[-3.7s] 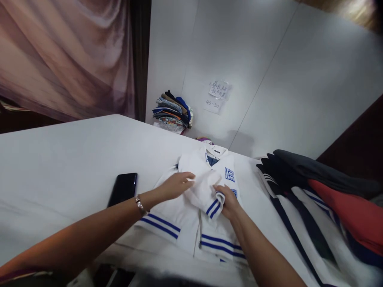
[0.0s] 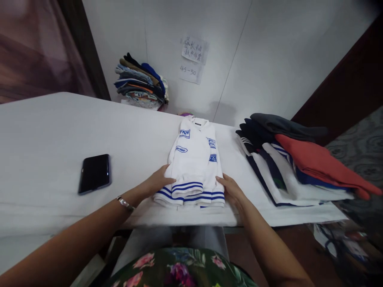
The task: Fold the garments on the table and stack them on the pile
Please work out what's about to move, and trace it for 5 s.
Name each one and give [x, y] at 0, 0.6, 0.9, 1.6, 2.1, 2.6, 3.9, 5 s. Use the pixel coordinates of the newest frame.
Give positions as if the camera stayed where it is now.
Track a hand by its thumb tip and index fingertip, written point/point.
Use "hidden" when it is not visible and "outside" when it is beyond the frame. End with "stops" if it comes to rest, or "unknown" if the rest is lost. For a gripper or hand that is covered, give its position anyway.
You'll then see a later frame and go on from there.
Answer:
white jacket with blue stripes: [193, 163] [171, 170] [171, 171] [167, 177] [171, 179] stops
left hand: [175, 178]/[171, 165] [124, 180]/[142, 166] [125, 183]/[143, 166] unknown
right hand: [215, 178]/[214, 173] [203, 162]/[201, 163] [210, 144]/[208, 145] [232, 191]/[230, 190] [228, 149]/[226, 148] [227, 157]/[224, 151] [223, 151]/[222, 150] [207, 159]/[208, 153]

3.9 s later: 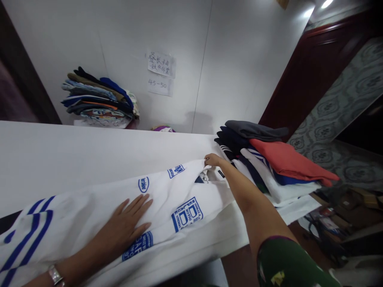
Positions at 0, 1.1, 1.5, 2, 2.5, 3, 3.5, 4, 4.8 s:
white jacket with blue stripes: [144, 214] [143, 217] [145, 217] [146, 217] [145, 216] [145, 216] [156, 209] [156, 216] [156, 221]
left hand: [147, 224]/[153, 202] [146, 224]/[154, 202] [147, 224]/[154, 204] [147, 224]/[155, 204] [146, 224]/[155, 204] [148, 224]/[156, 204] [150, 226]/[155, 204] [21, 259]/[12, 244] outside/[6, 281]
right hand: [205, 164]/[204, 163] [189, 177]/[189, 169] [195, 171]/[194, 167] [221, 172]/[220, 164] [200, 170]/[199, 168] [194, 171]/[194, 168] [183, 178]/[182, 173] [165, 208]/[163, 196] [163, 210]/[157, 197]

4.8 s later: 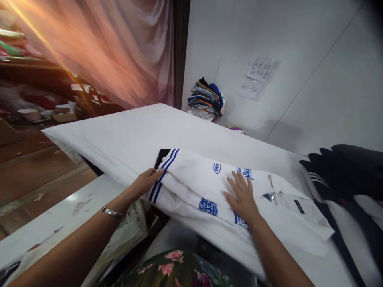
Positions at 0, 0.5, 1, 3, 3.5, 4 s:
white jacket with blue stripes: [220, 195] [221, 190] [224, 193] hidden [250, 197] [252, 198]
left hand: [164, 168]/[161, 173] [171, 167]/[171, 171] [196, 177]/[194, 176] unknown
right hand: [226, 192]/[225, 179] [193, 186]/[200, 168] [209, 171]/[201, 164] unknown

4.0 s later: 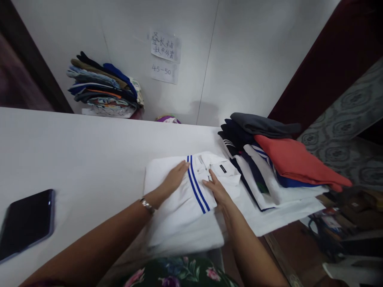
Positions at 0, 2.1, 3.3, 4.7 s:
white jacket with blue stripes: [187, 191] [175, 190] [177, 194] [184, 181]
left hand: [183, 164]/[185, 163] [152, 180]/[142, 171] [164, 175]/[162, 168] unknown
right hand: [202, 179]/[209, 170] [213, 188]/[214, 168] unknown

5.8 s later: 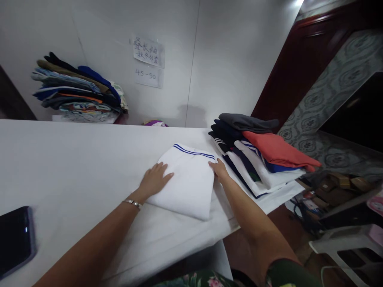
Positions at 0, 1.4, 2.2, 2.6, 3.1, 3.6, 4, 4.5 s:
white jacket with blue stripes: [184, 182] [181, 183] [181, 181] [180, 178] [181, 179] [181, 181] [168, 183] [167, 186]
left hand: [171, 173]/[167, 165] [171, 175]/[166, 167] [170, 175]/[165, 166] [160, 165]/[156, 160] [140, 203]/[147, 198] [153, 189]/[158, 188] [138, 189]/[139, 187] [109, 200]/[103, 197]

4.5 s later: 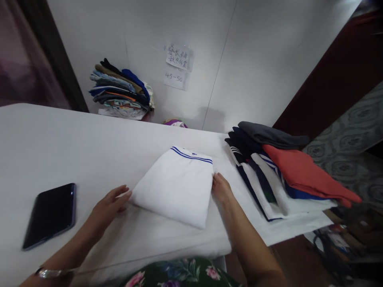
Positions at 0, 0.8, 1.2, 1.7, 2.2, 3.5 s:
left hand: [130, 191]/[126, 186] [139, 191]/[141, 188] [138, 189]/[140, 188] stops

